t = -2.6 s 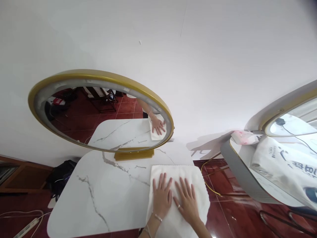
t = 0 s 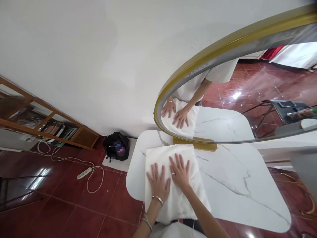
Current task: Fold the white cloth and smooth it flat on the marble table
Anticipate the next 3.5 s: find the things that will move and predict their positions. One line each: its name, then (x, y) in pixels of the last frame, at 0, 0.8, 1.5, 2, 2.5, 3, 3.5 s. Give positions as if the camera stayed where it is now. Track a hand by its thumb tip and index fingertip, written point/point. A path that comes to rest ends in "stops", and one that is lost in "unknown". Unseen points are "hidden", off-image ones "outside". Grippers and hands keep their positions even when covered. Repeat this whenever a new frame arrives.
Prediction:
white cloth: (173, 183) (169, 167) (153, 170) (168, 172) (197, 171) outside (301, 77)
left hand: (168, 178)/(165, 166) (161, 154)/(158, 146) (145, 156)/(141, 148) (157, 174)/(153, 166) (180, 163)/(182, 162) (276, 67)/outside (286, 50)/outside
right hand: (173, 166)/(171, 158) (165, 152)/(167, 143) (149, 157)/(149, 148) (167, 183)/(164, 172) (214, 168)/(208, 167) outside (296, 67)/outside

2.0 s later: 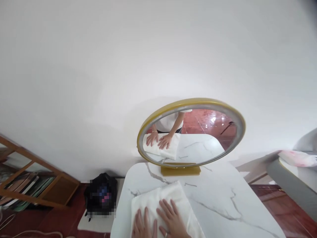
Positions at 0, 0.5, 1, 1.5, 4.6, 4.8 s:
white cloth: (161, 212) (189, 201) (203, 124) (200, 120) (214, 108) (225, 125)
left hand: (149, 217)/(144, 208) (171, 195)/(173, 194) (183, 119)/(173, 102) (188, 110)/(182, 95) (192, 113)/(192, 110) (212, 126)/(215, 124)
right hand: (161, 228)/(156, 211) (204, 194)/(199, 195) (226, 120)/(230, 110) (199, 115)/(216, 100) unknown

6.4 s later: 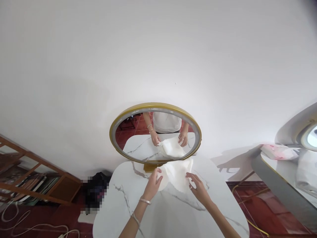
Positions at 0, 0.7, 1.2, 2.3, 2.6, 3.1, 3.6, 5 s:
white cloth: (176, 175) (166, 181) (168, 190) (179, 187) (184, 186) (192, 182) (208, 222) (194, 198)
left hand: (162, 175)/(162, 174) (154, 178)/(154, 174) (140, 180)/(141, 183) (146, 182)/(151, 182) (151, 181)/(153, 182) (150, 182)/(155, 183) (152, 196)/(157, 199) (184, 176)/(179, 164)
right hand: (191, 185)/(185, 178) (184, 173)/(180, 172) (195, 177)/(195, 172) (205, 179)/(201, 166) (206, 171)/(204, 167) (222, 174)/(220, 171) (260, 202)/(257, 194) (196, 179)/(194, 169)

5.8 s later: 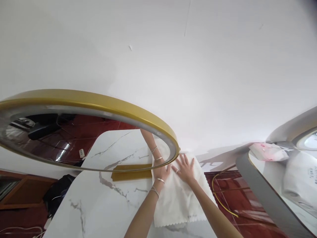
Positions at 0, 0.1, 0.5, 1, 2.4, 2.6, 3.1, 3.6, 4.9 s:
white cloth: (179, 192) (183, 190) (186, 211) (186, 202) (148, 226) (126, 231) (101, 218) (95, 200) (168, 215)
left hand: (169, 162)/(166, 160) (173, 162)/(171, 159) (178, 199)/(178, 183) (178, 176)/(178, 166) (137, 205)/(137, 192) (116, 207)/(116, 194) (98, 194)/(98, 182) (86, 184)/(87, 175) (147, 193)/(150, 189)
right hand: (173, 166)/(174, 156) (177, 166)/(178, 156) (186, 217)/(186, 197) (184, 193)/(184, 177) (152, 208)/(157, 192) (130, 208)/(135, 193) (107, 195)/(109, 182) (98, 181)/(101, 170) (175, 203)/(177, 198)

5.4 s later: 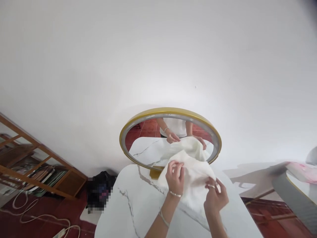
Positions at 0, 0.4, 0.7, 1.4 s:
white cloth: (192, 180) (214, 145) (211, 142) (190, 122)
left hand: (181, 168)/(184, 165) (207, 140)/(213, 133) (215, 142)/(228, 134) (181, 119)/(185, 116)
right hand: (211, 179)/(213, 179) (227, 155)/(241, 155) (215, 147)/(237, 147) (193, 120)/(194, 113)

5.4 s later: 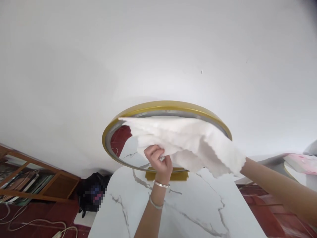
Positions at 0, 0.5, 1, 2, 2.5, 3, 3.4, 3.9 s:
white cloth: (186, 143) (208, 170) (188, 180) (178, 207) (184, 215) (186, 219) (181, 217) outside
left hand: (162, 151)/(165, 152) (188, 172)/(189, 169) (168, 190)/(168, 181) (177, 203)/(179, 204) (175, 237)/(170, 227) outside/(169, 232) outside (182, 207)/(178, 211)

